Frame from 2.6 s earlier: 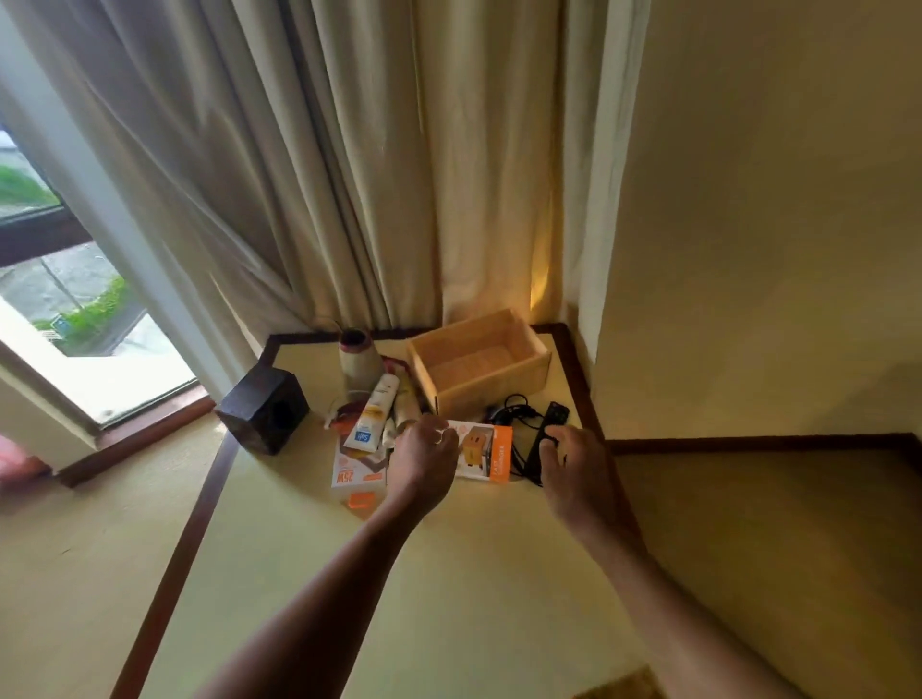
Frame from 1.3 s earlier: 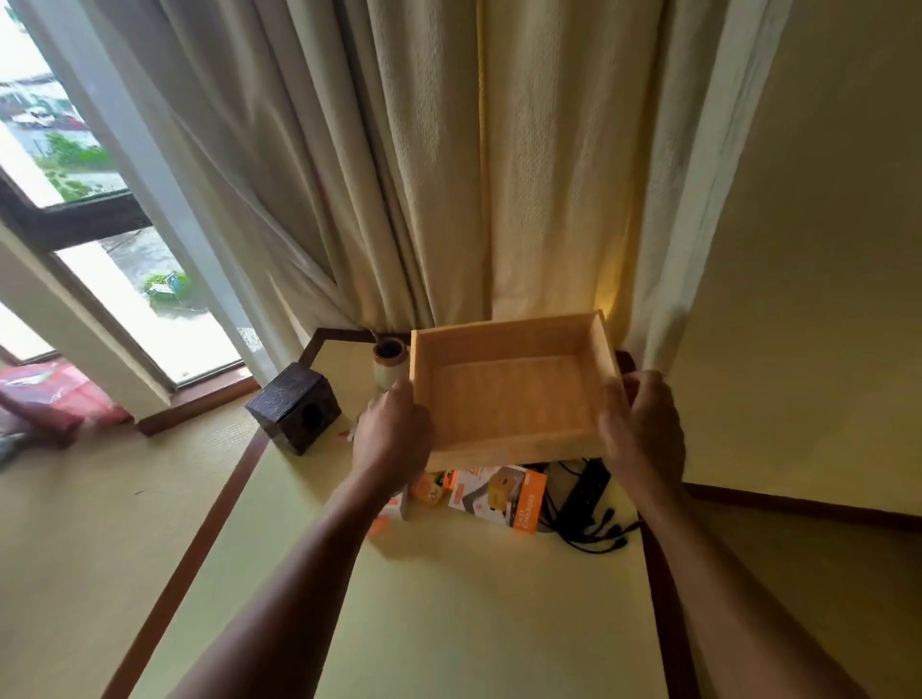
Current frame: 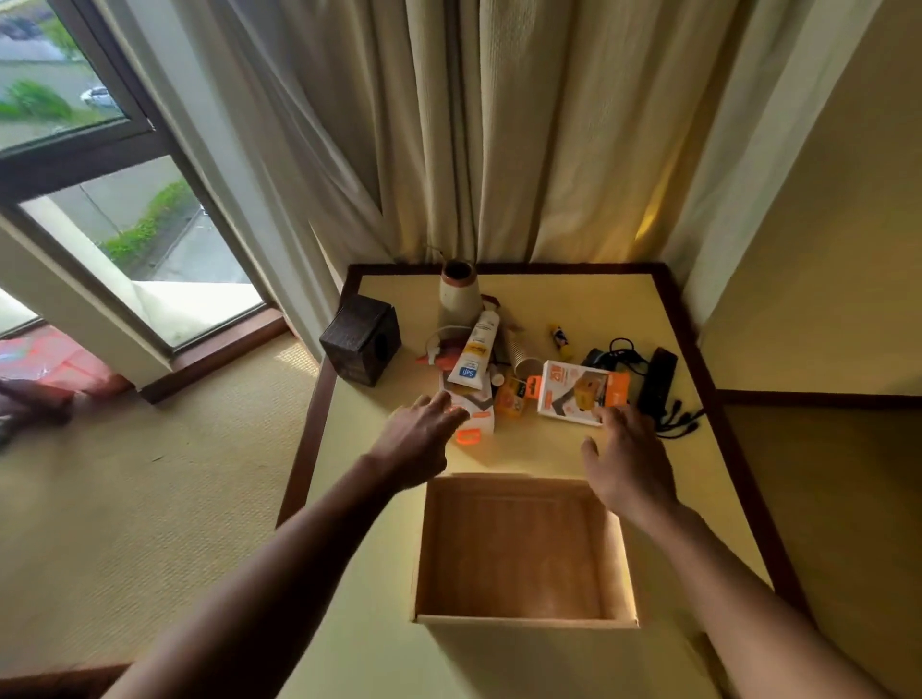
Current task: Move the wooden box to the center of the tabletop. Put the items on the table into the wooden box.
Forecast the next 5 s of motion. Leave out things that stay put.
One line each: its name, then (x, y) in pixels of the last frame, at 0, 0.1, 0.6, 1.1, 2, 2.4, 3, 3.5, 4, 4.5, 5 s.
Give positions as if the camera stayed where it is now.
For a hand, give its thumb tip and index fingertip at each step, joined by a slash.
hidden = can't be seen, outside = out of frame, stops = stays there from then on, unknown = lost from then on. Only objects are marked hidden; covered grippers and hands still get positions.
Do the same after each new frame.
orange and white charger box: (473, 418) (473, 418) (475, 413) (491, 366) (489, 544) (487, 558) (477, 555) (469, 551) stops
orange and white charger box: (581, 393) (581, 393) (572, 395) (582, 394) (542, 538) (541, 537) (524, 546) (526, 571) stops
yellow Palmolive soap box: (510, 398) (510, 398) (510, 398) (510, 398) (510, 398) (510, 398) (510, 398) (510, 398) (520, 382) (521, 384) (504, 411)
small blue pack: (596, 360) (596, 360) (596, 360) (596, 360) (596, 360) (596, 360) (596, 360) (596, 360) (592, 370) (594, 367) (598, 405)
left hand: (442, 435)/(470, 404) (446, 430)/(486, 389) (444, 412)/(494, 387) (499, 402)/(474, 340) (501, 534)/(479, 504) (498, 545)/(478, 515) (480, 542)/(468, 510) (495, 401)/(496, 402) (527, 398)/(498, 383) (532, 402)/(505, 386) (493, 403)/(491, 409)
right hand: (585, 437)/(600, 407) (579, 421)/(589, 386) (580, 423)/(583, 361) (572, 421)/(616, 368) (516, 542)/(569, 482) (516, 556)/(561, 496) (527, 556)/(543, 505) (585, 412)/(582, 425) (576, 388)/(591, 397) (575, 374)/(605, 379) (592, 402)/(610, 406)

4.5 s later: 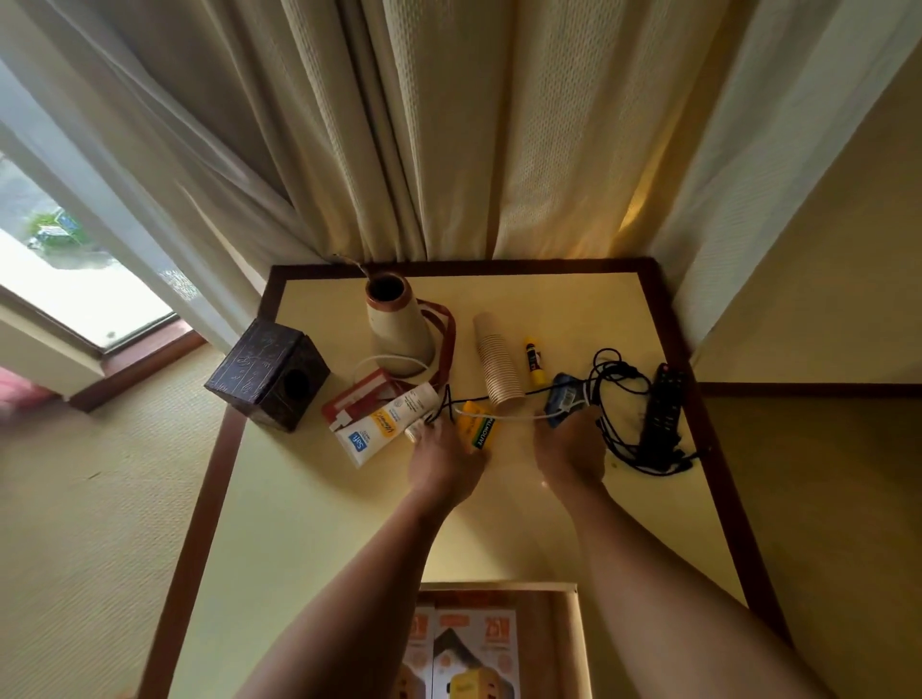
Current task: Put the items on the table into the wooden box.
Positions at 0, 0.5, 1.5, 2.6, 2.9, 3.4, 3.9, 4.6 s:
wooden box: (490, 646) (490, 646) (490, 646) (457, 674) (458, 670) (454, 673) (465, 660) (465, 660)
yellow Palmolive soap box: (474, 427) (445, 475) (442, 638) (545, 674) (546, 686) stops
small blue pack: (565, 399) (564, 468) (539, 658) hidden hidden hidden hidden hidden
left hand: (485, 452)/(454, 429) (430, 467)/(428, 476) (433, 649)/(429, 631) (544, 659)/(560, 631) (544, 667)/(558, 638) (546, 668)/(558, 648) (426, 446)/(428, 440) (417, 458)/(418, 428)
right hand: (540, 414)/(577, 419) (553, 481)/(579, 476) (525, 642)/(541, 624) (579, 579)/(563, 606) (579, 577)/(559, 594) (580, 578)/(559, 598) (566, 400)/(559, 399) (529, 360)/(539, 350)

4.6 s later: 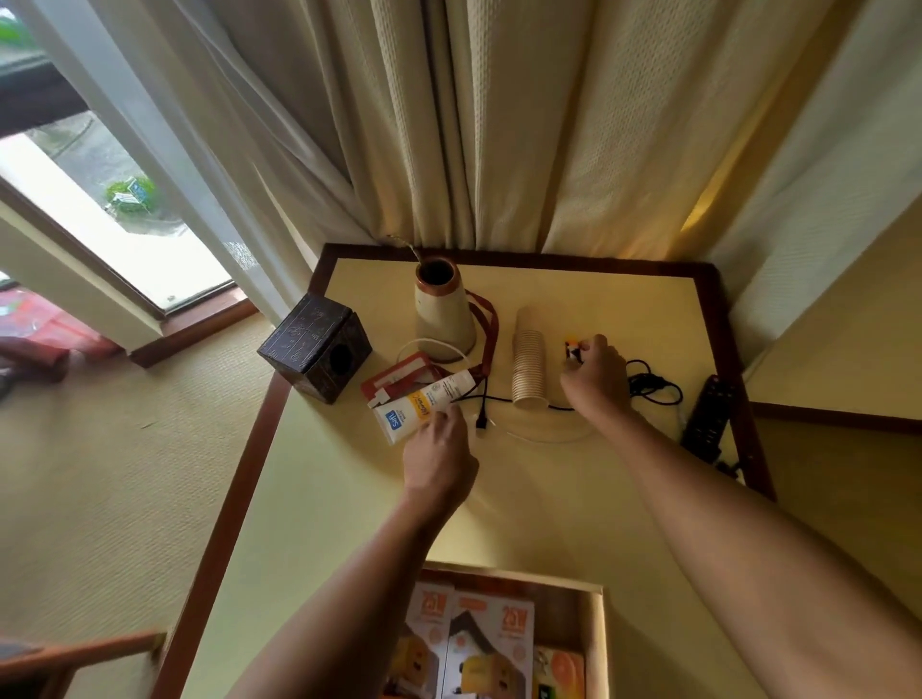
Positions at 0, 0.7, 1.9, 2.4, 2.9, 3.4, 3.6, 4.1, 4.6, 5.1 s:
white sunscreen tube: (424, 405) (424, 405) (424, 405) (424, 405) (435, 400) (428, 402) (394, 408) (461, 579) (460, 611) (458, 636)
yellow glue stick: (573, 350) (599, 642) (574, 640) (565, 612) stops
small white bottle: hidden (521, 603) hidden (546, 620) stops
stack of paper cups: (529, 360) (529, 360) (529, 360) (529, 360) (528, 353) (535, 360) (503, 437) (450, 687) (452, 690) (450, 696)
left hand: (450, 445)/(453, 416) (526, 616)/(526, 605) (550, 627)/(551, 617) (487, 550)/(496, 536) (425, 420)/(423, 378) (418, 435)/(401, 399) (380, 451)/(361, 419) (424, 652)/(435, 568) (422, 651)/(453, 586) (423, 637)/(461, 605)
right hand: (572, 360)/(583, 351) (593, 659)/(604, 610) (599, 637)/(576, 629) (576, 535)/(565, 526) (513, 373)/(550, 366) (520, 384)/(543, 386) (494, 490)/(510, 454) outside/(458, 663) outside/(475, 675) outside/(476, 671)

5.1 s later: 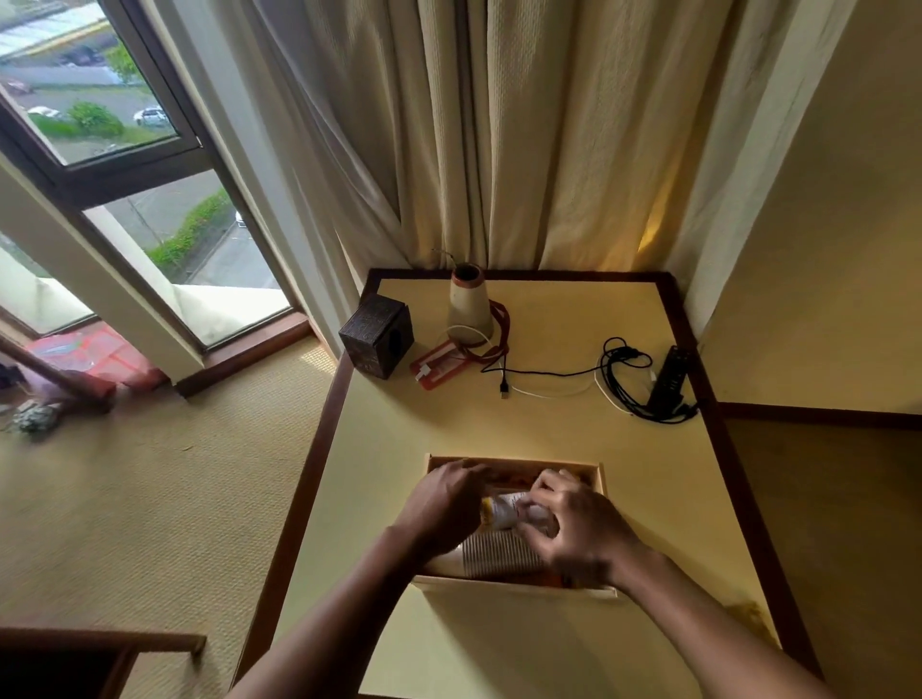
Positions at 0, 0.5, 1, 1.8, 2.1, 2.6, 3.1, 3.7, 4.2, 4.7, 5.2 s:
black remote control: (668, 382) (668, 382) (677, 377) (548, 396) (511, 475) (489, 482) (498, 485) stops
red badge holder with lanyard: (441, 363) (441, 363) (444, 364) (442, 390) (442, 414) (449, 419) (452, 409) (507, 324) (482, 350) (486, 328) (505, 378)
left hand: (480, 491)/(503, 473) (449, 378)/(451, 353) (456, 368)/(439, 348) (445, 402)/(448, 410) (441, 429)/(441, 420) (445, 435)/(438, 417) (449, 423)/(443, 403) (479, 325)/(480, 331) (485, 304)/(489, 297) (476, 311)/(479, 294) (490, 343)/(511, 330)
right hand: (515, 523)/(518, 505) (603, 384)/(613, 378) (640, 383)/(676, 369) (554, 424)/(560, 382) (555, 506)/(521, 461) (535, 508)/(505, 477) (514, 449)/(495, 426) (523, 350)/(514, 336) (591, 326)/(583, 281) (532, 369)/(513, 375) (574, 328)/(561, 338)

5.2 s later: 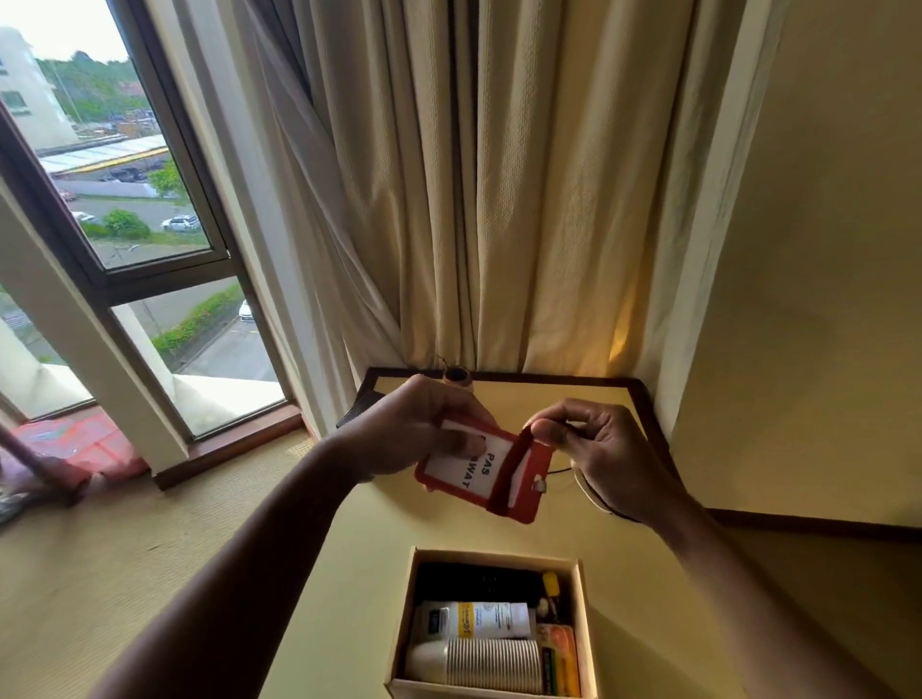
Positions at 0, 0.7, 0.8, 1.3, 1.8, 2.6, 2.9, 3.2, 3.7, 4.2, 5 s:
red badge holder with lanyard: (484, 468) (492, 473) (495, 470) (526, 439) (530, 486) (478, 602) (446, 611) (457, 609) stops
black multi-plug USB cable: (598, 467) (598, 467) (598, 467) (598, 467) (598, 467) (598, 467) (598, 467) (598, 467) (575, 467) (534, 455) (588, 491)
left hand: (472, 437)/(489, 426) (479, 443)/(497, 435) (481, 438)/(498, 430) (493, 431)/(506, 413) (507, 505)/(525, 499) (430, 550)/(433, 539) (430, 539)/(433, 553) (435, 547)/(434, 563) (434, 542)/(436, 561) (438, 536)/(434, 520) (569, 422)/(557, 389)
right hand: (538, 426)/(529, 434) (530, 437)/(520, 423) (544, 416)/(535, 407) (537, 463)/(524, 452) (547, 470)/(535, 461) (499, 578)/(501, 572) (454, 580)/(460, 572) (464, 563)/(478, 567) (482, 465)/(477, 454) (528, 405)/(523, 400) (584, 362)/(570, 351)

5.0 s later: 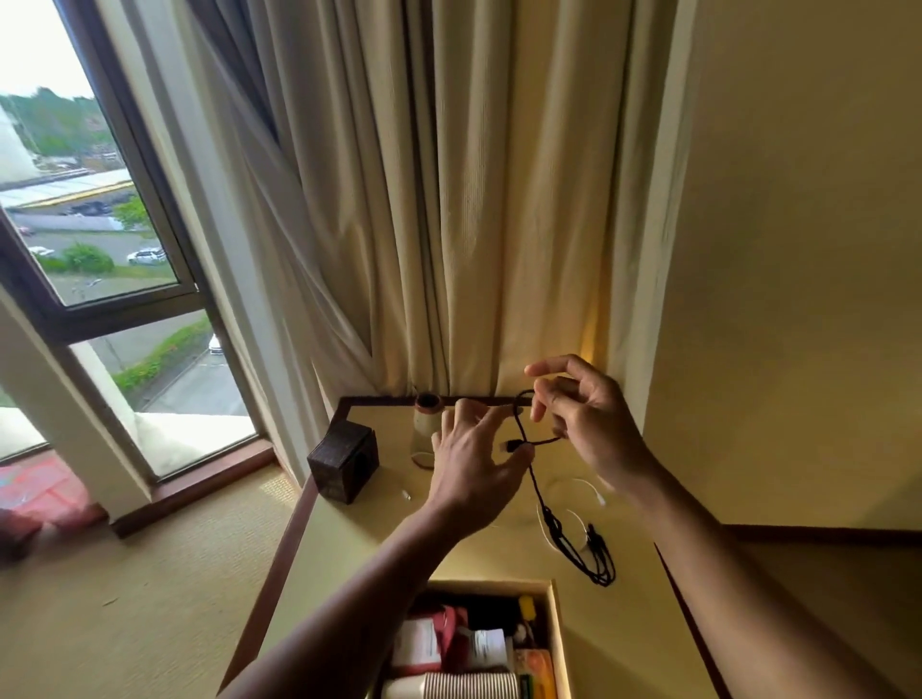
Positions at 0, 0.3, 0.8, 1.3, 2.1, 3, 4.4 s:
black multi-plug USB cable: (546, 507) (555, 507) (551, 505) (515, 494) (594, 554) (502, 496) (516, 469)
left hand: (530, 442)/(519, 411) (512, 434)/(524, 410) (504, 429)/(517, 439) (448, 392)/(460, 402) (506, 421)/(512, 445) (501, 421)/(508, 427) (457, 365)/(452, 400)
right hand: (539, 384)/(526, 374) (554, 393)/(559, 391) (562, 434)/(557, 386) (530, 415)/(495, 435) (542, 429)/(527, 437) (506, 458)/(492, 473) (507, 447)/(487, 443)

